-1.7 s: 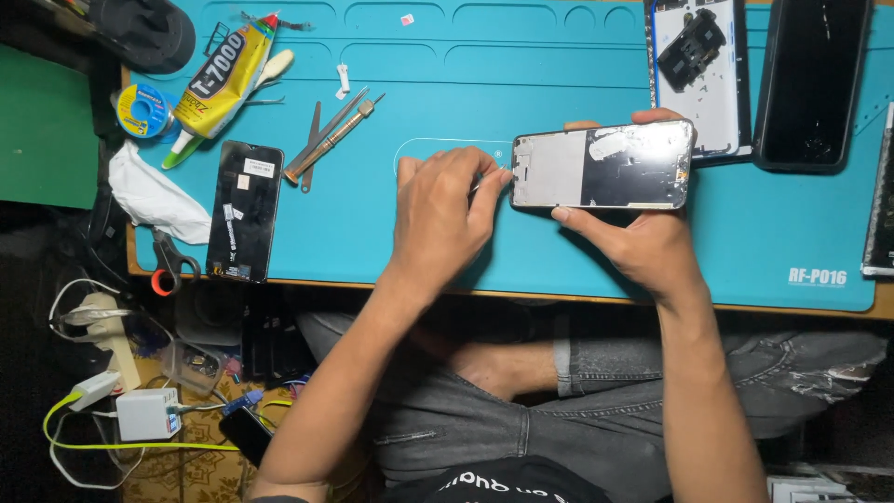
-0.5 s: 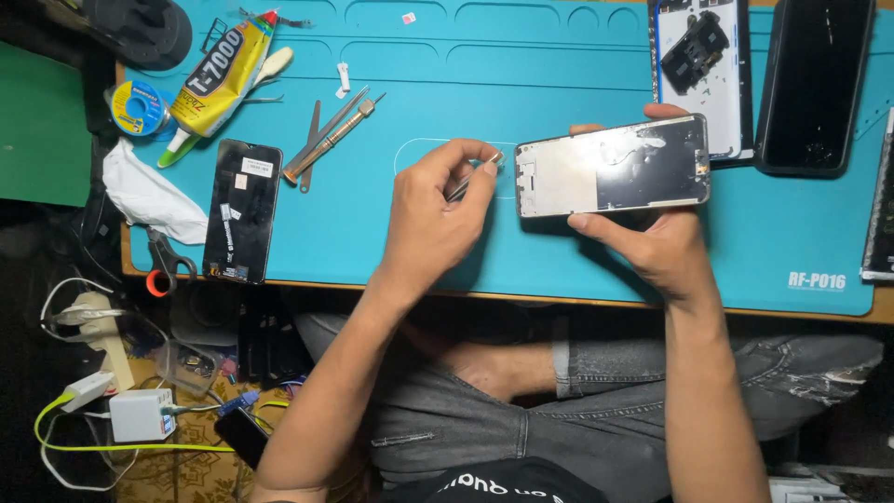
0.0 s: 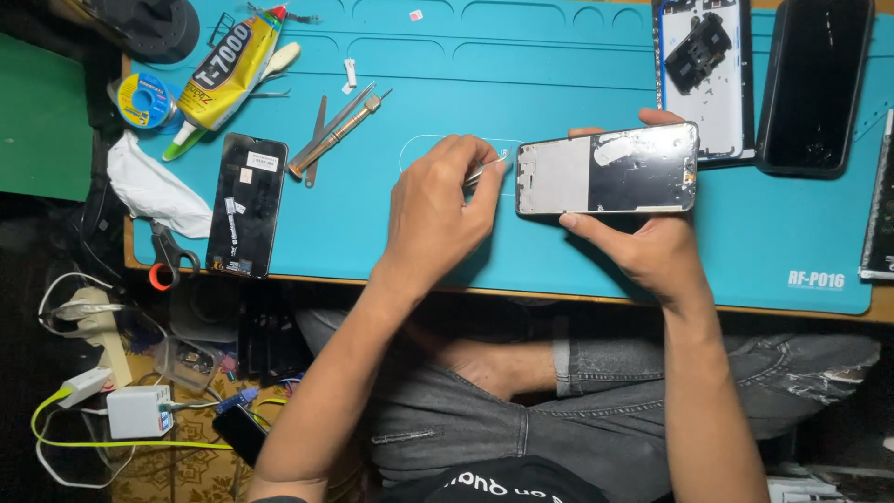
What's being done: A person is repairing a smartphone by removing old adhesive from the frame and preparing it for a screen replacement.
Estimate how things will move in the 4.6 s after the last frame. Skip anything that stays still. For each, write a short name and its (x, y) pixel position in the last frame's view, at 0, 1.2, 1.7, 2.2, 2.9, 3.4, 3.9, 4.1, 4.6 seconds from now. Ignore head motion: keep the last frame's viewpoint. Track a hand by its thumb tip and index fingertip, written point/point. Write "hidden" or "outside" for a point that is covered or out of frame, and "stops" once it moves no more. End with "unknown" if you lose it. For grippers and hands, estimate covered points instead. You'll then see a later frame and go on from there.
thin metal scraping tool: (481, 172) (486, 160) (486, 156) (490, 154) (491, 159) (485, 215) stops
left hand: (493, 169)/(487, 169) (496, 154)/(488, 161) (496, 155)/(488, 165) (502, 150)/(494, 159) (502, 152)/(495, 162) (498, 213)/(489, 221) (496, 210)/(488, 217) stops
right hand: (568, 226)/(637, 110) (569, 222)/(635, 110) (568, 219)/(636, 109) (560, 213)/(624, 113) (568, 222)/(635, 117) (564, 221)/(634, 116) (561, 224)/(621, 128) (560, 224)/(611, 130) (560, 220)/(630, 123)

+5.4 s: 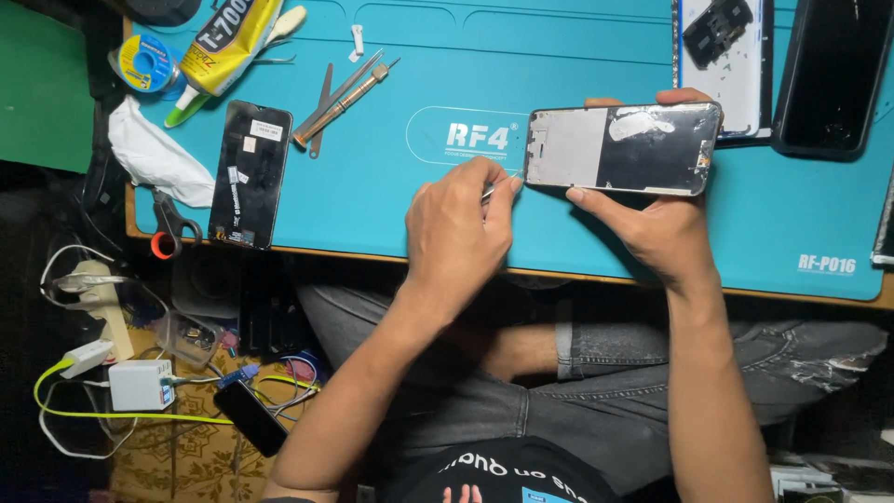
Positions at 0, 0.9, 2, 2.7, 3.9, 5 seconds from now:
screenless smartphone frame: (622, 148) (621, 148) (623, 142) (626, 144) (622, 143) (610, 185)
left hand: (507, 185)/(497, 196) (508, 184)/(499, 192) (514, 182)/(502, 181) (515, 176)/(505, 179) (510, 182)/(502, 190) (507, 187)/(499, 194)
right hand: (573, 200)/(649, 98) (574, 200)/(652, 97) (581, 198)/(656, 90) (571, 199)/(660, 93) (562, 185)/(612, 125) (555, 200)/(660, 166)

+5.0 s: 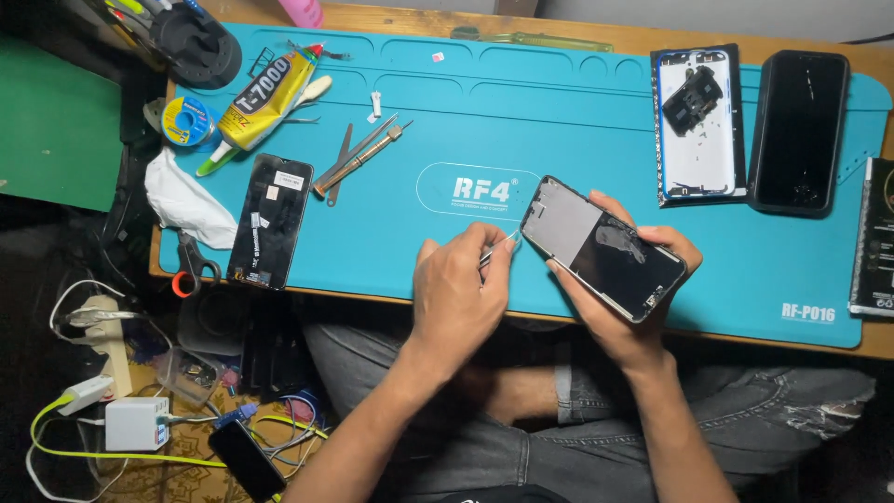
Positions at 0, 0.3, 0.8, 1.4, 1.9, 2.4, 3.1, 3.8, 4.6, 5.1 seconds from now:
right hand: (553, 259)/(645, 235) (552, 260)/(645, 235) (543, 260)/(639, 237) (542, 264)/(637, 243) (542, 261)/(639, 241) (538, 260)/(637, 241) (538, 261)/(638, 244) (534, 261)/(632, 246) (550, 269)/(639, 230) (555, 268)/(627, 207)

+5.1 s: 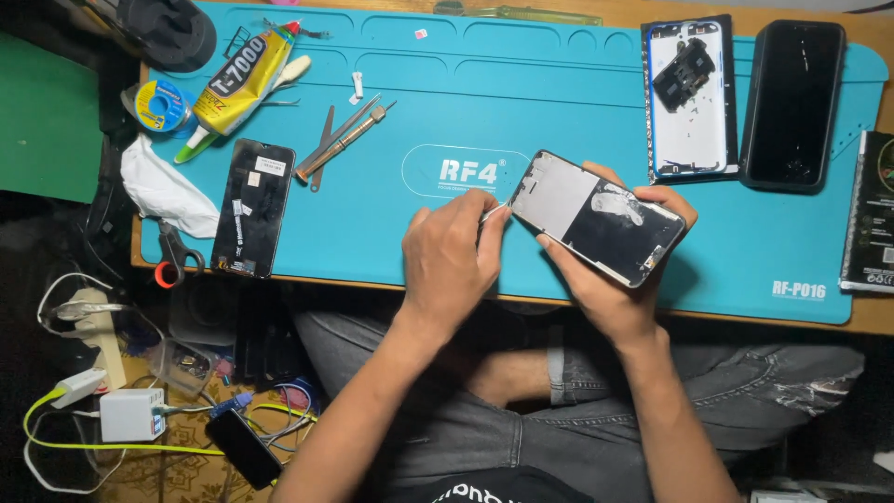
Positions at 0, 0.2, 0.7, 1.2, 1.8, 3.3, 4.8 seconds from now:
screenless smartphone frame: (598, 218) (601, 203) (608, 198) (605, 199) (600, 196) (587, 199) (588, 198)
thin metal scraping tool: (490, 212) (477, 217) (482, 219) (487, 208) (479, 215) (476, 227) (478, 226)
left hand: (498, 209)/(489, 213) (498, 208)/(487, 215) (499, 217)/(487, 221) (501, 206)/(489, 209) (497, 211)/(483, 217) (494, 229)/(485, 229) (497, 225)/(484, 228)
right hand: (547, 246)/(620, 180) (556, 242)/(639, 169) (566, 245)/(638, 162) (561, 244)/(637, 162) (564, 244)/(632, 158) (588, 215)/(642, 154) (591, 213)/(643, 155)

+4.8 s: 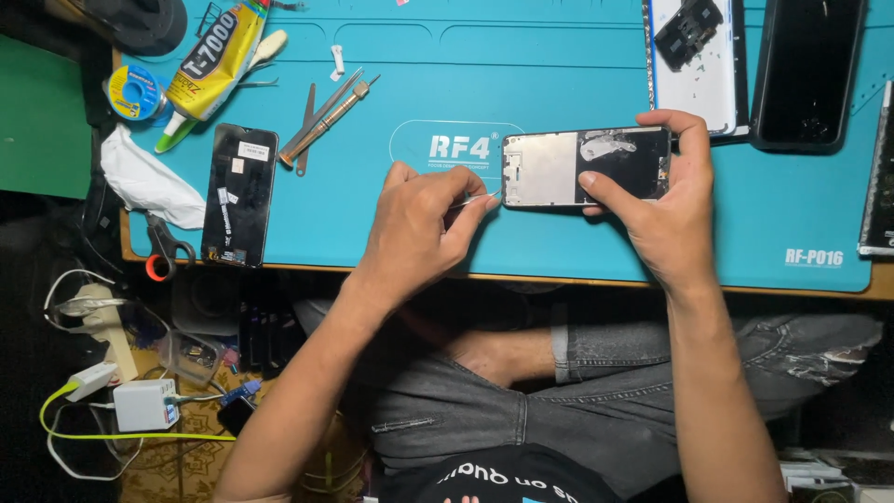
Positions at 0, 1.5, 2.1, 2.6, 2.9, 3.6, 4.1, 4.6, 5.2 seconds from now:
thin metal scraping tool: (468, 203) (469, 203) (467, 203) (471, 188) (472, 171) (457, 186) (467, 190) (466, 176) (458, 181)
left hand: (489, 201)/(475, 205) (489, 200)/(477, 206) (488, 201)/(474, 203) (488, 186)/(472, 190) (489, 168)/(473, 176) (475, 187)/(465, 191) (483, 189)/(474, 189) (484, 178)/(473, 180) (481, 178)/(467, 187)
right hand: (589, 184)/(644, 117) (587, 186)/(642, 121) (587, 186)/(641, 121) (587, 188)/(641, 121) (587, 188)/(640, 122) (590, 196)/(628, 130) (587, 195)/(629, 129) (587, 195)/(629, 130) (583, 179)/(638, 102)

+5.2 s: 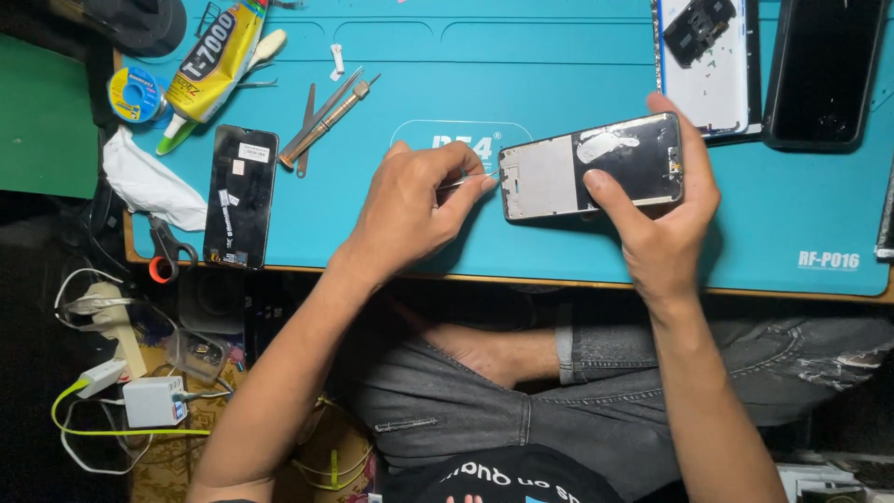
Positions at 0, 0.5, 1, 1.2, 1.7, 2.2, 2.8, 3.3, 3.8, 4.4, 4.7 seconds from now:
thin metal scraping tool: (462, 183) (465, 187) (465, 175) (464, 175) (464, 182) (467, 173) (473, 193) (469, 201) (471, 203) (468, 183) (463, 176)
left hand: (485, 180)/(472, 188) (486, 184)/(474, 189) (483, 177)/(473, 181) (483, 178)/(474, 178) (490, 185)/(480, 180) (491, 180)/(482, 174) (492, 197)/(482, 193) (494, 209)/(485, 204) (492, 209)/(480, 202) (487, 185)/(480, 181) (485, 175)/(477, 174)
right hand: (591, 181)/(649, 101) (580, 180)/(621, 114) stops

